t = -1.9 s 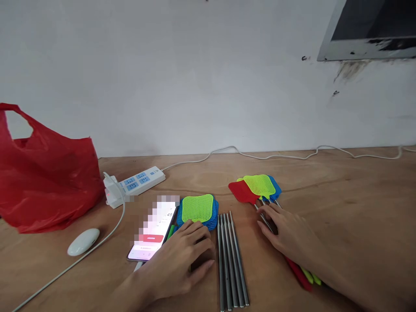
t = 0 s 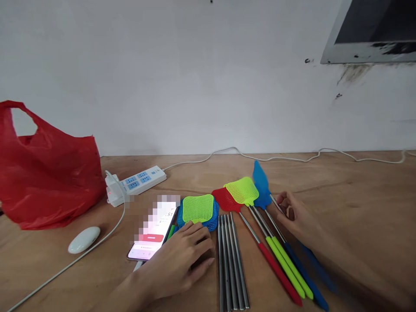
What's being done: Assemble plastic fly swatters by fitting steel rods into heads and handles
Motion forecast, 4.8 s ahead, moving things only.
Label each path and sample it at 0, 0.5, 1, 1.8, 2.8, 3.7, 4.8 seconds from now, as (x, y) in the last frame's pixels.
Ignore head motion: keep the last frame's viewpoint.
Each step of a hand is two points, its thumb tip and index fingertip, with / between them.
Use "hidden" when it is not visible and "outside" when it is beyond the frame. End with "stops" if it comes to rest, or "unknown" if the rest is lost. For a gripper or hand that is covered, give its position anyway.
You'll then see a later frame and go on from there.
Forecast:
blue swatter head: (261, 182) (248, 176) (251, 183) (292, 199) (333, 172) (263, 179) (245, 192)
blue plastic handle: (318, 267) (326, 262) (330, 281) (218, 242) (212, 245) (183, 239) hidden
telescopic steel rod: (279, 208) (280, 212) (289, 230) (258, 218) (284, 206) (292, 250) (301, 260)
left hand: (211, 258)/(213, 262) (211, 258)/(212, 261) (211, 258)/(211, 260) (197, 256)/(216, 235) (211, 250)/(211, 256) (198, 234)/(185, 240) (197, 229)/(188, 239)
right hand: (274, 208)/(278, 206) (273, 200)/(267, 195) (270, 208)/(274, 220) (269, 209)/(261, 207) (297, 188)/(296, 195) (270, 206)/(267, 222) (263, 214)/(275, 240)

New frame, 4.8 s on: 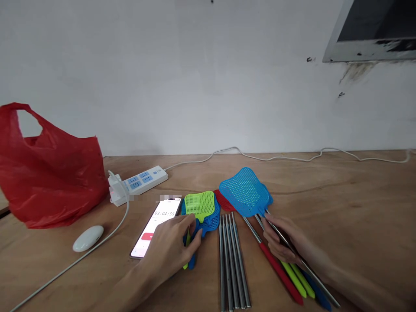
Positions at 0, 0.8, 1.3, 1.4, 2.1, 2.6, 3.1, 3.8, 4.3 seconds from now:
blue swatter head: (246, 192) (224, 227) (221, 242) (219, 246) (209, 231) (218, 256) (225, 219) (203, 203) (204, 205)
telescopic steel rod: (301, 260) (303, 279) (306, 283) (305, 286) (301, 262) (290, 263) (291, 254) (299, 257) (299, 257)
left hand: (198, 229)/(190, 238) (196, 234)/(213, 219) (190, 234)/(210, 233) (192, 238)/(209, 236) (198, 212)/(200, 210) (214, 229)/(209, 214) (208, 220)/(207, 219) (198, 206)/(194, 206) (196, 205)/(197, 200)
right hand: (264, 214)/(276, 240) (257, 241)/(275, 269) (254, 249)/(276, 279) (253, 255)/(278, 283) (259, 221)/(253, 248) (262, 244)/(240, 250) (262, 233)/(244, 225) (264, 211)/(251, 218) (264, 211)/(254, 221)

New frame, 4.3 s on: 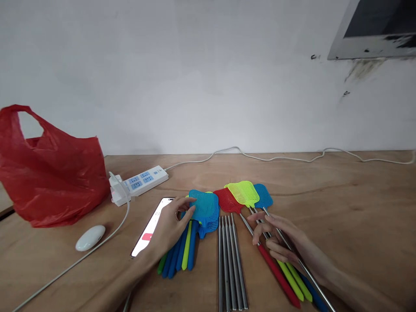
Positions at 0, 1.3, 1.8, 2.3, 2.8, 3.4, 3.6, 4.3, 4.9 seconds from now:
telescopic steel rod: (298, 262) (239, 238) (234, 249) (227, 252) (233, 263) (255, 244) (266, 240) (246, 262) (246, 262)
red swatter head: (228, 200) (228, 200) (228, 200) (228, 200) (228, 200) (228, 200) (228, 200) (228, 200) (227, 189)
red plastic handle: (279, 276) (279, 276) (279, 276) (279, 276) (279, 276) (279, 276) (279, 276) (279, 276) (283, 266)
telescopic steel rod: (249, 229) (249, 229) (249, 229) (249, 229) (249, 229) (249, 229) (249, 229) (249, 229) (250, 217)
left hand: (196, 207)/(197, 201) (217, 252)/(222, 244) (211, 255)/(202, 264) (176, 264)/(172, 274) (209, 271)/(201, 284) (224, 272)/(219, 280) (218, 256)/(216, 266) (219, 256)/(215, 262) (218, 258)/(219, 263)
right hand: (263, 215)/(253, 224) (256, 236)/(248, 231) (257, 245)/(262, 257) (283, 244)/(282, 253) (264, 264)/(270, 283) (262, 208)/(260, 216) (258, 202)/(258, 203) (251, 232)/(259, 238) (251, 224)/(259, 232)

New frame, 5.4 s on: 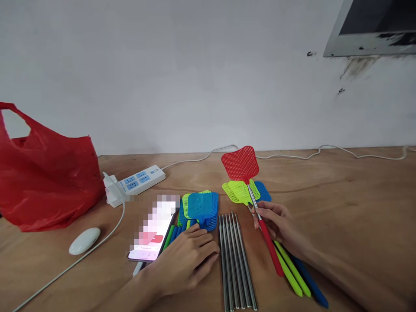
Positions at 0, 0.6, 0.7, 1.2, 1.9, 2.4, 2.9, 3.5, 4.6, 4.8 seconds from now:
red swatter head: (240, 164) (259, 166) (258, 168) (269, 171) (301, 204) (300, 213) (311, 186) (259, 178) (220, 217) (217, 228)
red plastic handle: (271, 247) (266, 259) (266, 259) (252, 260) (216, 241) (210, 244) (207, 245) (178, 229) hidden hidden
telescopic steel rod: (254, 202) (262, 206) (262, 206) (260, 212) (250, 223) (246, 229) (262, 215) (290, 252) (293, 269) (296, 272)
left hand: (216, 256)/(216, 262) (213, 252)/(213, 260) (213, 252)/(213, 260) (214, 249)/(214, 257) (213, 241)/(211, 253) (219, 248)/(216, 249) (216, 241)/(204, 259) (181, 224)/(184, 206) (199, 216)/(208, 197) (198, 216)/(210, 211)
right hand: (254, 207)/(252, 214) (253, 213)/(256, 220) (253, 212)/(257, 220) (259, 202)/(249, 213) (256, 219)/(252, 223) (251, 225)/(246, 225) (277, 197)/(274, 204) (265, 202)/(259, 217) (251, 233)/(265, 255) (248, 241)/(266, 263)

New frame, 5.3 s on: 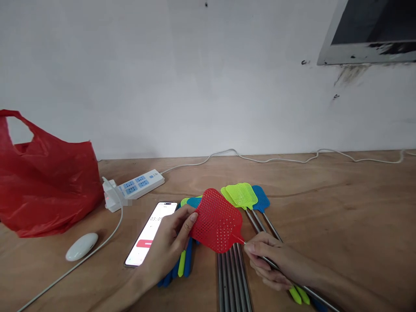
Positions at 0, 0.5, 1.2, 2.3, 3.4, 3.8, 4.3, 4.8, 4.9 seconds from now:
red swatter head: (216, 221) (208, 225) (217, 252) (200, 211) stops
telescopic steel rod: (291, 277) (286, 264) (280, 270) (279, 259) (261, 254) (268, 258) (252, 266) stops
steel rod with lime green handle: (256, 226) (256, 226) (256, 226) (256, 226) (256, 226) (256, 226) (256, 226) (275, 265) (274, 263)
left hand: (197, 213)/(197, 227) (196, 211)/(192, 227) (205, 223)/(204, 236) (191, 214)/(192, 215) (201, 233)/(206, 236) (202, 235)/(207, 239) stops
right hand: (245, 243)/(264, 266) (250, 227)/(259, 246) (244, 244)/(233, 252) (254, 212)/(243, 224) (247, 222)/(246, 205) (248, 221)/(251, 211) (248, 222)/(244, 216) (255, 229)/(251, 225) (257, 230)/(250, 225)

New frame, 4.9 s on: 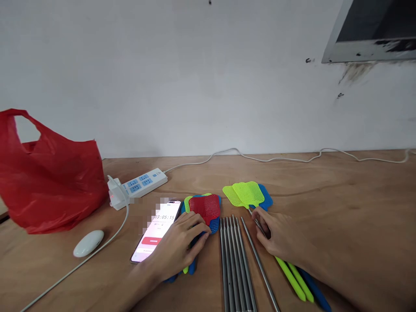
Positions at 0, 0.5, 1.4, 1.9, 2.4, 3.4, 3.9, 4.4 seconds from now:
lime green swatter head: (237, 195) (231, 193) (228, 182) (238, 172) (251, 174) (241, 198) (218, 224) (218, 225)
steel rod with lime green handle: (278, 261) (272, 259) (270, 239) (262, 237) (277, 250) (289, 259) (295, 269) (290, 267)
left hand: (207, 233)/(211, 238) (207, 233)/(212, 237) (207, 231)/(211, 235) (207, 233)/(212, 238) (208, 251)/(214, 254) unknown
right hand: (260, 228)/(254, 223) (257, 230)/(252, 227) (253, 216)/(254, 211) (253, 213)/(248, 206) (262, 211)/(260, 217) (271, 244)/(261, 243) (262, 254)/(252, 250) (254, 249)/(242, 250)

